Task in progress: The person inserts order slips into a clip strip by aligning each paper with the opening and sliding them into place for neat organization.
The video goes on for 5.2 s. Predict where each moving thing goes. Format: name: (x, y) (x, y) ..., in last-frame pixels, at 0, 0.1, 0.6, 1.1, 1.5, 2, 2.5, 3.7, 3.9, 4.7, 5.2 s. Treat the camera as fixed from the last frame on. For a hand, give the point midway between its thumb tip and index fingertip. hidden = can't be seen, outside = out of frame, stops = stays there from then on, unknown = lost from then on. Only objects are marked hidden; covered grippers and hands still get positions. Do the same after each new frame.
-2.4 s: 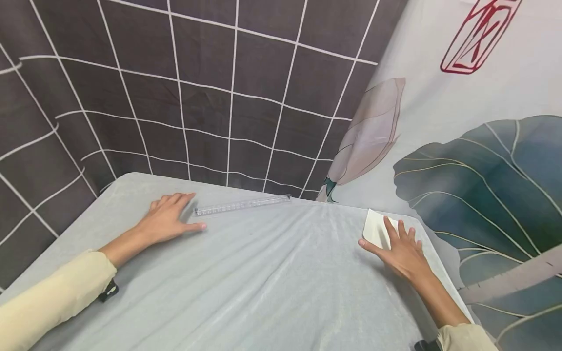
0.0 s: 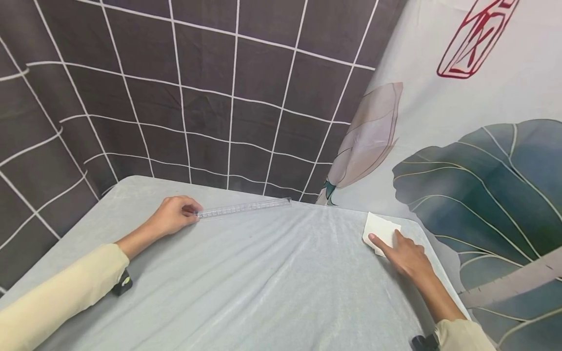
white paper order slip: (381, 232) (382, 232) (382, 232) (382, 232) (383, 231) (385, 231) (385, 227) (367, 222) (363, 221) (349, 220) (343, 220)
right hand: (393, 235) (395, 236) (396, 242) (398, 238) (400, 234) (403, 231) (400, 227) (380, 219) (376, 218) (362, 216) (356, 216)

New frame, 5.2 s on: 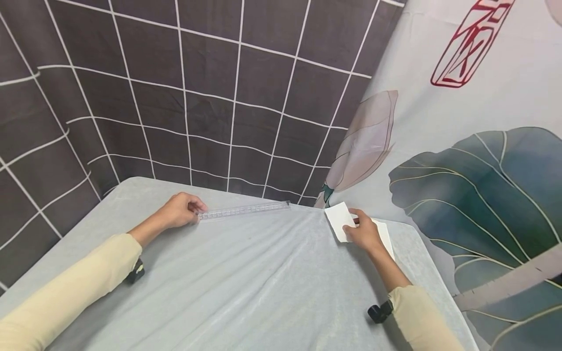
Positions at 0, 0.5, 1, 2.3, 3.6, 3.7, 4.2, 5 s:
white paper order slip: (341, 222) (336, 221) (329, 220) (319, 219) (310, 219) (309, 220) (306, 219) (300, 218)
right hand: (353, 219) (348, 217) (341, 217) (331, 215) (322, 215) (321, 216) (319, 217) (313, 217)

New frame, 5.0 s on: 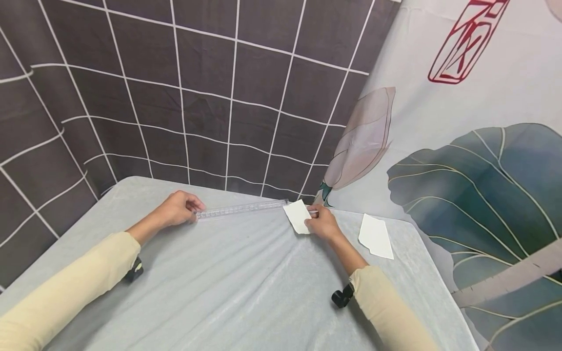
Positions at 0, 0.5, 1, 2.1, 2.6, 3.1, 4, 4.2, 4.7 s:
white paper order slip: (299, 216) (298, 216) (296, 218) (290, 217) (288, 217) stops
right hand: (311, 216) (310, 216) (306, 217) (299, 215) (298, 215) (296, 214) (294, 214) stops

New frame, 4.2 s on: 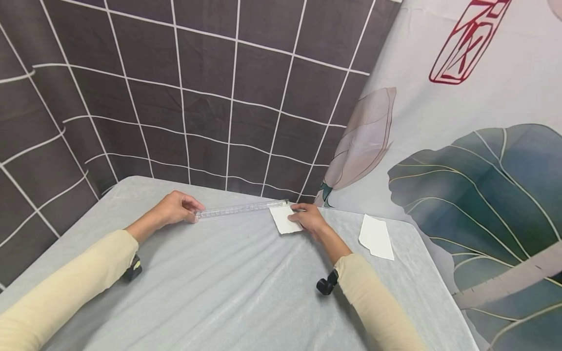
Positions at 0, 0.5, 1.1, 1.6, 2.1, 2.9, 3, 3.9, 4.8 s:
white paper order slip: (284, 217) (284, 218) (282, 218) (279, 218) (278, 218) (276, 218) (275, 218) (273, 219) (269, 219)
right hand: (293, 214) (292, 213) (289, 213) (288, 213) (286, 214) (284, 214) (283, 214) (280, 214) (277, 215)

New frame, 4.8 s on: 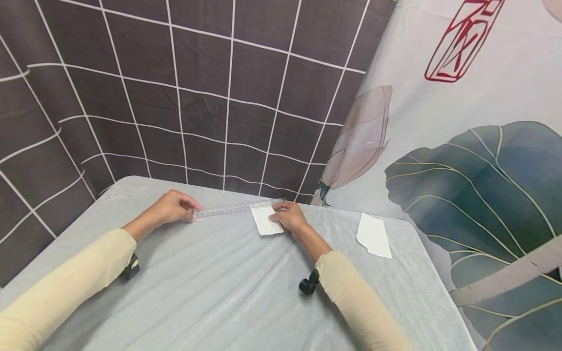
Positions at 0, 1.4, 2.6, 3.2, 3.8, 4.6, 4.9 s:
white paper order slip: (267, 218) (258, 221) (252, 220) (249, 221) (246, 222) (241, 223) (239, 223)
right hand: (274, 214) (266, 216) (260, 216) (257, 217) (254, 218) (250, 218) (247, 218)

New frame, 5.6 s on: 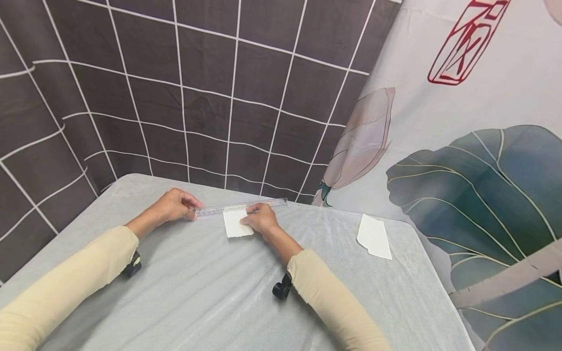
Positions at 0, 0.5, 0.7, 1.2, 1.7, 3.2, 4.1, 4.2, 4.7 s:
white paper order slip: (237, 221) (235, 222) (233, 222) (232, 223) (228, 224) (215, 225) stops
right hand: (247, 218) (245, 219) (243, 219) (242, 219) (237, 220) (224, 221) (225, 221) (227, 221) (237, 218)

